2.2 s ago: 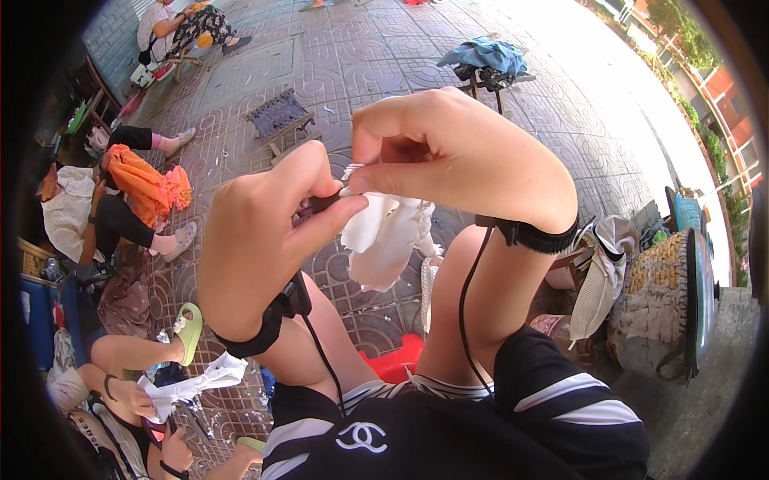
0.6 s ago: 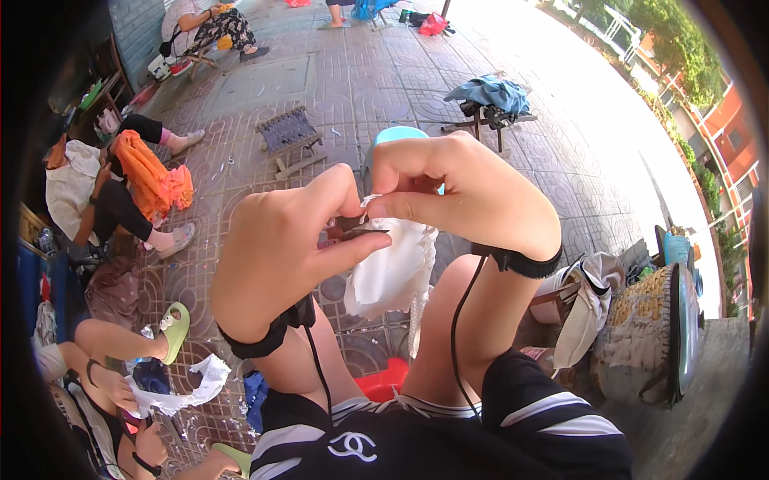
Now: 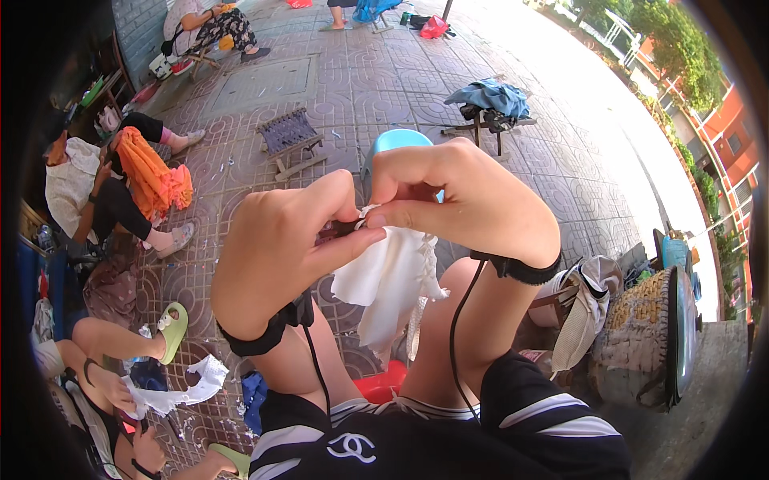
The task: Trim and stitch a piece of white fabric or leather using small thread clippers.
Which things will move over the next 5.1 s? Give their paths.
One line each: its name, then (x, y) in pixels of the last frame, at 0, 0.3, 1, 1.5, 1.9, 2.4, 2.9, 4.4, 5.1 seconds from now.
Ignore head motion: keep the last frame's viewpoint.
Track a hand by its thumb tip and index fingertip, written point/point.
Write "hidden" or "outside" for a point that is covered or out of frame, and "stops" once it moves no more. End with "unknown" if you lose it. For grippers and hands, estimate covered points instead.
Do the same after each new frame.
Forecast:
white fabric piece: (389, 274) (391, 263) (399, 223) (378, 246) (367, 243) (379, 256) (388, 271) (402, 251) (395, 205)
small dark thread clippers: (340, 228) (340, 229) (288, 170) (283, 174) (283, 173) (289, 173) (297, 179) (286, 166) (298, 168)
left hand: (380, 231)/(334, 219) (371, 233)/(327, 220) (361, 172)/(331, 126) (347, 145)/(332, 130) (344, 137)/(335, 133) (354, 137)/(343, 130) (358, 143)/(345, 133) (370, 160)/(317, 113) (312, 134)/(317, 144)
right hand: (378, 217)/(393, 206) (379, 217)/(393, 207) (401, 94)/(402, 112) (371, 127)/(370, 140) (366, 156)/(367, 144) (382, 130)/(379, 132) (379, 129)/(372, 132) (381, 125)/(379, 132) (371, 132)/(361, 129)

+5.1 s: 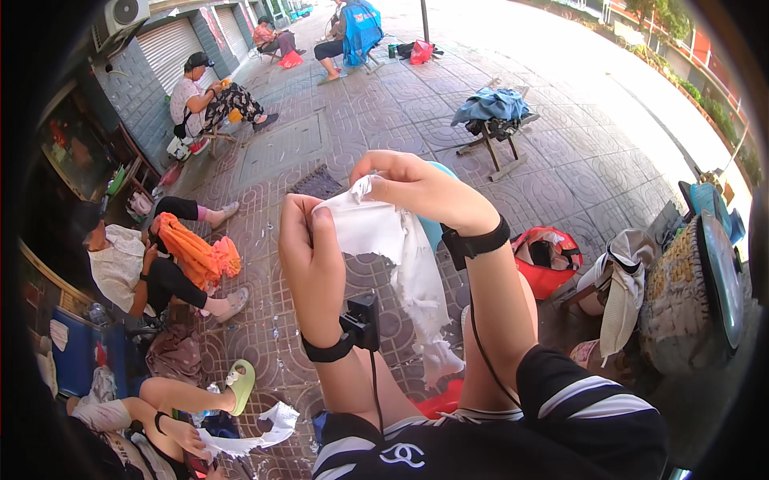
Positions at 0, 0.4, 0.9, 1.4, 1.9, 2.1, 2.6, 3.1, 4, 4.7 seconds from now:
white fabric piece: (396, 244) (398, 239) (407, 253) (409, 254) (407, 259) (409, 263) (417, 269) (411, 271) stops
small dark thread clippers: (315, 234) (320, 232) (334, 218) (345, 235) (352, 238) stops
left hand: (318, 206)/(325, 212) (336, 201)/(338, 222) (344, 214)/(331, 209) (352, 237)/(331, 214) (362, 244)/(341, 222) (363, 248)/(350, 225) (371, 247)/(362, 228) (371, 254)/(357, 235) (366, 247)/(355, 236) (364, 246)/(356, 238)
right hand: (362, 192)/(355, 191) (366, 181)/(379, 192) (369, 189)/(410, 200) (371, 193)/(393, 200) (368, 206)/(388, 207) (369, 208)/(394, 214) (369, 214)/(400, 217) (366, 222)/(394, 223) (366, 226)/(390, 224) (367, 221)/(394, 219)

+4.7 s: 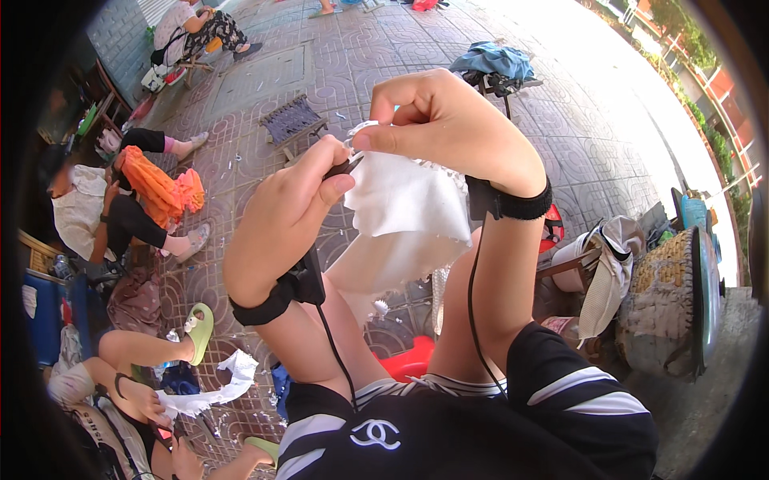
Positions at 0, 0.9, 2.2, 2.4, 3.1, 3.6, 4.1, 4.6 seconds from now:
white fabric piece: (402, 212) (401, 218) (403, 212) (401, 215) (446, 181) (427, 201) (406, 159) (416, 240)
small dark thread clippers: (340, 169) (344, 169) (341, 168) (340, 168) (136, 435) (161, 366) (203, 291) (251, 228)
left hand: (351, 175)/(341, 166) (352, 177)/(340, 166) (351, 176)/(337, 166) (349, 176)/(335, 167) (162, 441)/(235, 381) unknown
right hand: (361, 142)/(396, 145) (360, 142)/(391, 147) (360, 148)/(383, 148) (358, 148)/(380, 148) (441, 79)/(450, 93) (427, 95)/(418, 87) (382, 54)/(371, 67) (346, 19)/(386, 34)

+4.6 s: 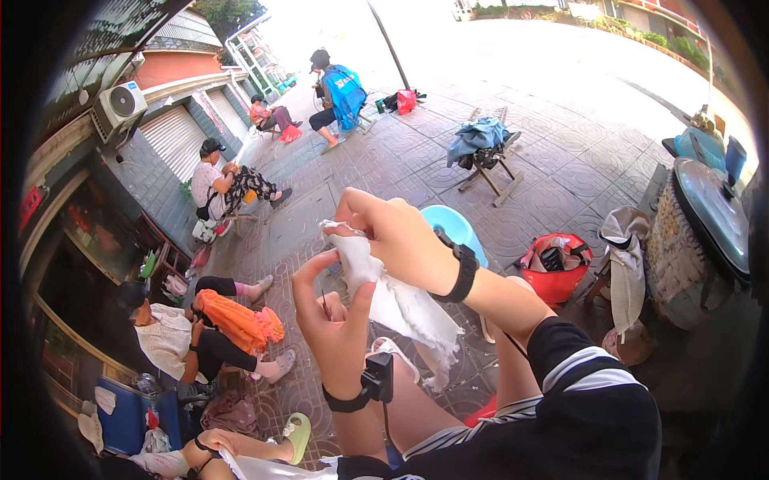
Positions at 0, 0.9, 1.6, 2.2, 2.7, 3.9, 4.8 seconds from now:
white fabric piece: (396, 302) (376, 267) (368, 309) (372, 268) (362, 275) (376, 259) (394, 261)
small dark thread clippers: (328, 312) (329, 237) (316, 268) (305, 269) (317, 261) (314, 271) (348, 260)
left hand: (370, 282)/(330, 257) (353, 218)/(350, 214) (348, 247)/(337, 258) (326, 243)/(326, 251) (329, 236)/(331, 255) (336, 246)/(331, 247) (356, 265)/(347, 248)
right hand: (335, 227)/(354, 220) (368, 208)/(372, 211) (361, 286)/(359, 255) (365, 239)/(360, 234) (341, 241)/(351, 242) (353, 244)/(351, 239) (364, 241)/(368, 235)

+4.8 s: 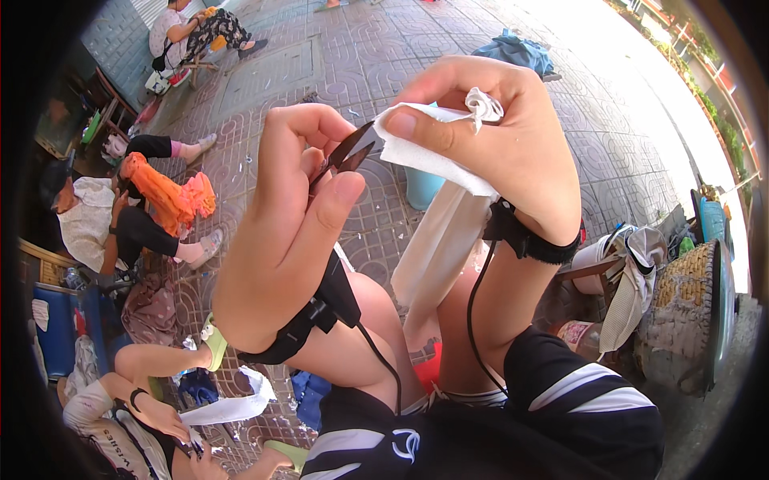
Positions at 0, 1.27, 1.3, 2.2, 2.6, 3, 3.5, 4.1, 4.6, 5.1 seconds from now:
white fabric piece: (447, 192) (437, 208) (436, 208) (438, 215) (437, 216) (436, 221) (435, 231) stops
small dark thread clippers: (342, 157) (344, 158) (344, 159) (347, 167) (349, 174) (347, 187) (348, 190) (347, 197) (345, 194) (346, 191)
left hand: (362, 178)/(343, 129) (355, 168)/(340, 128) (355, 168)/(340, 129) (358, 175)/(343, 140) (356, 180)/(344, 150) (353, 192)/(341, 160) (351, 197)/(342, 173) (353, 202)/(344, 181) (347, 199)/(340, 183) (343, 201)/(336, 180)
right hand: (392, 125)/(402, 115) (366, 162)/(392, 147) (367, 161)/(392, 146) (377, 169)/(402, 156) (374, 184)/(402, 166) (374, 191)/(400, 167) (373, 208)/(383, 162) (382, 202)/(401, 177) stops

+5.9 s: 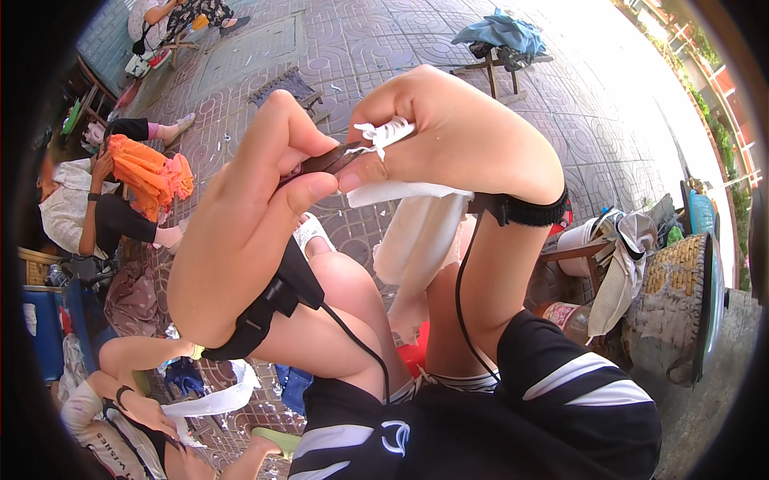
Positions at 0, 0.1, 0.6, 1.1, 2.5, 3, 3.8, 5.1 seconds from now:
white fabric piece: (421, 214) (419, 215) (422, 217) (424, 219) (417, 221) (420, 223) (417, 218) (347, 169)
small dark thread clippers: (326, 162) (325, 163) (320, 160) (326, 166) (323, 168) (328, 167) (311, 152) (192, 156)
left hand: (324, 177)/(316, 149) (322, 176)/(315, 151) (315, 176)/(310, 150) (321, 181)/(317, 152) (318, 182)/(319, 157) (324, 184)/(324, 151) (315, 159)/(302, 146) (246, 98)/(229, 112)
right hand: (353, 183)/(364, 151) (353, 182)/(363, 153) (352, 184)/(365, 160) (351, 183)/(364, 152) (354, 185)/(358, 152) (361, 176)/(354, 142) (341, 184)/(361, 155) (313, 61)/(318, 65)

